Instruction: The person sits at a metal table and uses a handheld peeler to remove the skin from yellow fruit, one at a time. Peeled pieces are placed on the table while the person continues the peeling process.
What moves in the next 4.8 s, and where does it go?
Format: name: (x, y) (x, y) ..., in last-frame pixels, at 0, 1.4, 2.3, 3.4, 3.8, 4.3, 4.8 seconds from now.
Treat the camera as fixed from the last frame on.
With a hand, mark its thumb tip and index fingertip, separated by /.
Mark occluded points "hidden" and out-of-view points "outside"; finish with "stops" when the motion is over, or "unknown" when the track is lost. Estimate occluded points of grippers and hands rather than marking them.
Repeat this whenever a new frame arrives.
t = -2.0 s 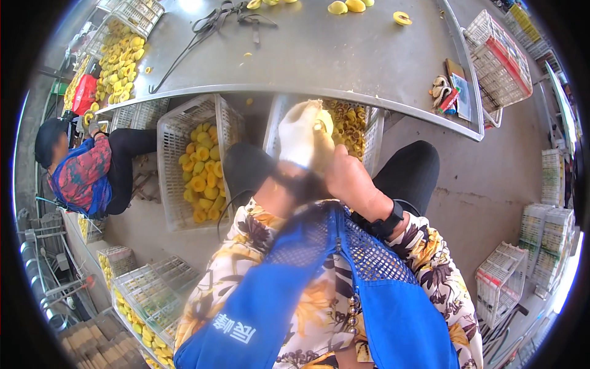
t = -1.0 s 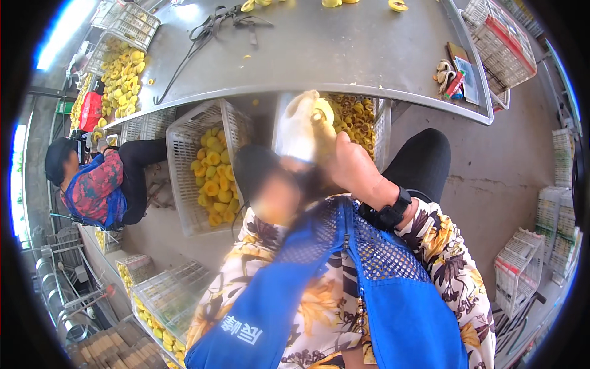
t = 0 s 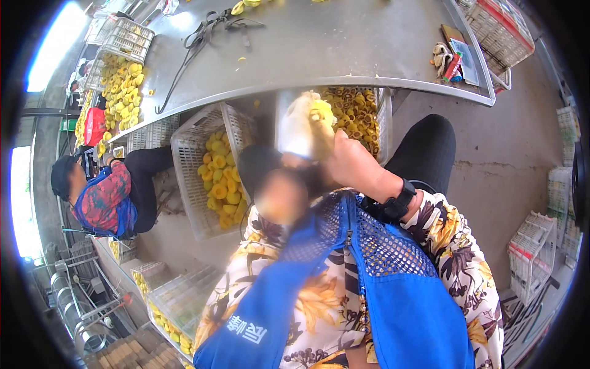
wooden-handled peeling tool: (325, 134) (327, 137) (329, 135) (357, 124) (364, 135) (378, 74) (361, 103)
yellow peach half: (321, 113) (322, 114) (231, 151) hidden hidden hidden hidden
yellow peach half: outside outside outside outside outside (328, 25) (352, 75)
left hand: (316, 101)/(319, 97) (310, 94)/(320, 97) (226, 131)/(223, 127) (309, 39)/(301, 29) (331, 3)/outside (323, 15)/(327, 15) (332, 64)/(341, 63)
right hand: (337, 164)/(338, 153) (331, 157)/(333, 155) (339, 144)/(341, 141) (362, 141)/(369, 137) (371, 144)/(378, 142) (370, 86)/(379, 79) (359, 130)/(368, 117)

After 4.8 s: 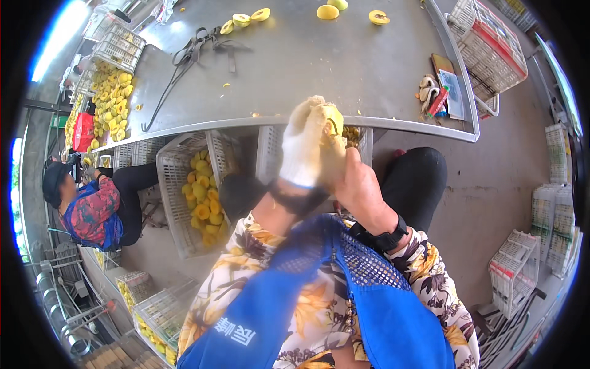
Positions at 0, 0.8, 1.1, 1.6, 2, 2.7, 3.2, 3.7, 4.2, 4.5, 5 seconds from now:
wooden-handled peeling tool: (338, 148) (333, 168) (321, 183) (334, 171) (351, 164) (346, 139) (335, 167) (322, 173) (324, 179) (319, 179) (318, 179)
yellow peach half: (331, 120) (322, 125) (196, 168) hidden hidden hidden hidden hidden hidden hidden hidden
yellow peach half: (327, 12) (327, 12) (327, 12) (327, 12) (326, 14) (320, 109) (285, 145) (307, 158) (309, 157) (313, 154) (315, 148)
left hand: (311, 109)/(321, 106) (300, 103)/(310, 108) (197, 148)/(192, 146) (322, 25)/(315, 9) (336, 24)/(330, 10) (300, 77)/(327, 92) (260, 123)/(286, 129) (294, 140)/(311, 140) (298, 134)/(315, 140) (302, 137)/(312, 137) (305, 128)/(313, 130)
right hand: (335, 174)/(344, 163) (326, 197)/(323, 193) (327, 203)/(331, 186) (346, 183)/(341, 171) (355, 177)/(364, 175) (345, 154)/(351, 141) (333, 183)/(342, 177) (327, 193)/(336, 185) (323, 201)/(325, 193) (314, 198)/(316, 194) (316, 206)/(314, 203)

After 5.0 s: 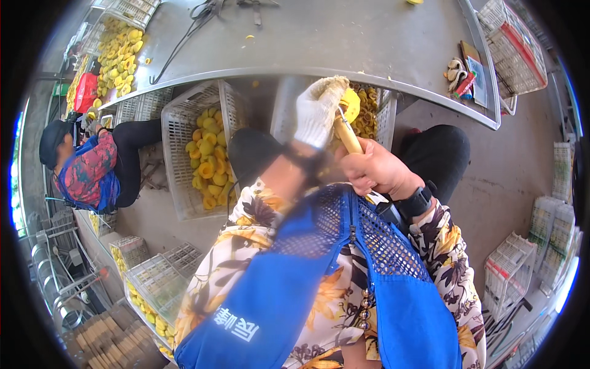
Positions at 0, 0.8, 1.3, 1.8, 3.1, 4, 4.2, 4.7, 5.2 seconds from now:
wooden-handled peeling tool: (348, 135) (298, 138) (300, 139) (314, 129) (425, 102) (364, 90) (357, 99) (350, 112) (345, 123)
yellow peach half: (347, 104) (216, 124) (297, 113) (192, 149) hidden hidden hidden hidden hidden
yellow peach half with dark center: (415, 1) (415, 1) (415, 1) (415, 1) (402, 38) (330, 82) (331, 83) (345, 88) (342, 94)
left hand: (340, 81)/(346, 85) (182, 119)/(206, 109) (272, 107)/(288, 97) (186, 137)/(181, 134) (410, 53)/(409, 36) (303, 64)/(331, 69) (301, 59)/(329, 65) (330, 73)/(336, 70) (335, 76)/(341, 76)
right hand: (343, 164)/(341, 160) (301, 152)/(309, 143) (291, 135)/(297, 122) (326, 146)/(328, 136) (413, 99)/(414, 96) (349, 104)/(366, 100) (359, 119)/(368, 118) (346, 139)/(355, 136) (347, 142)/(347, 130)

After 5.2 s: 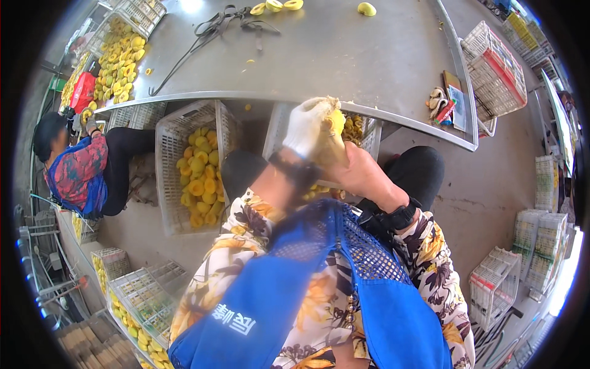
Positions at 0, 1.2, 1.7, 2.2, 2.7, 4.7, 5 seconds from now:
wooden-handled peeling tool: (336, 148) (323, 162) (327, 161) (326, 162) (317, 144) (330, 139) (332, 147)
yellow-green peach half: (274, 5) (274, 5) (274, 5) (288, 2) (270, 48) (324, 119) (330, 124)
left hand: (331, 105)/(336, 105) (220, 91)/(209, 86) (270, 6)/(253, 1) (285, 6)/outside (249, 41)/(280, 43) (316, 114)/(313, 103) (321, 115)/(324, 108)
right hand: (339, 165)/(338, 154) (330, 174)/(331, 163) (331, 171)/(333, 165) (331, 166)/(331, 159) (321, 157)/(319, 131) (328, 171)/(340, 158) (328, 175)/(336, 163)

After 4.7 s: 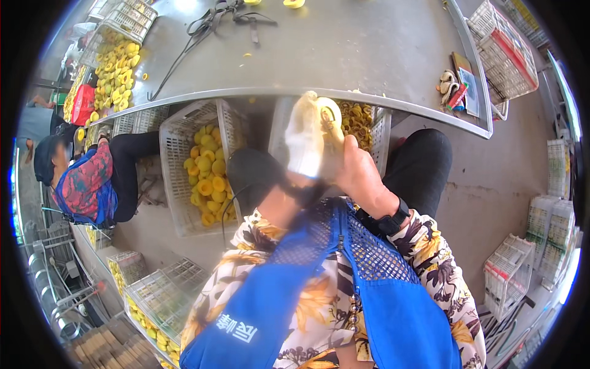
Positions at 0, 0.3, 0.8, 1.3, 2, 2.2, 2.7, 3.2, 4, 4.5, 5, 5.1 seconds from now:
wooden-handled peeling tool: (336, 135) (338, 142) (333, 153) (323, 152) (329, 140) (331, 136) (330, 147) (334, 143) (333, 149) (353, 130) (349, 117) (351, 120)
yellow-green peach half: (327, 114) (334, 120) (331, 125) (330, 124) (331, 121) (331, 117) (335, 125) (334, 114) (336, 121) (299, 120) (281, 136) (248, 145)
left hand: (318, 110)/(314, 97) (324, 111)/(326, 102) (328, 118)/(325, 105) (324, 124)/(321, 109) (316, 98)/(324, 103) (316, 91)/(323, 99) (327, 96)/(334, 103) (325, 95)/(325, 91) (328, 96)/(335, 99) (277, 98)/(299, 105) (254, 114)/(280, 118) (222, 126)/(246, 127)
right hand: (336, 169)/(347, 154) (336, 173)/(343, 159) (326, 174)/(337, 168) (328, 176)/(330, 167) (327, 161)/(330, 161) (328, 154)/(334, 155) (327, 169)/(329, 166) (327, 167)/(330, 162) (330, 168)/(328, 168) (339, 146)/(344, 142) (341, 129)/(355, 121) (341, 131)/(354, 125)

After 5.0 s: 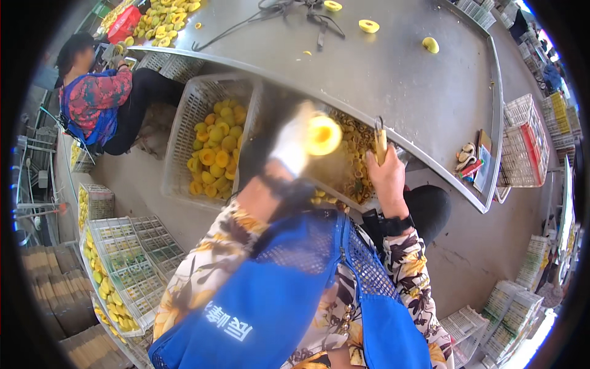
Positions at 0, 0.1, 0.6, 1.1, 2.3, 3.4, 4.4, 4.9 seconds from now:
wooden-handled peeling tool: (381, 145) (381, 148) (346, 163) (345, 177) (348, 175) (370, 146) (358, 165) (357, 163)
yellow-green peach half: (321, 135) (285, 130) (217, 145) hidden hidden hidden hidden hidden
yellow peach half: (369, 26) (369, 26) (369, 26) (369, 26) (386, 63) (367, 122) (367, 140) (364, 137)
left hand: (304, 104)/(321, 118) (265, 100)/(285, 113) (214, 127)/(208, 128) (374, 79)/(371, 69) (390, 74)/(394, 48) (358, 105)/(365, 105) (370, 124)/(372, 122) (368, 117)/(368, 119)
right hand: (370, 152)/(383, 151) (369, 154)/(381, 153) (345, 174)/(354, 170) (347, 188)/(352, 184) (353, 185)/(354, 173) (362, 172)/(370, 160) (350, 182)/(345, 179) (345, 184)/(342, 176)

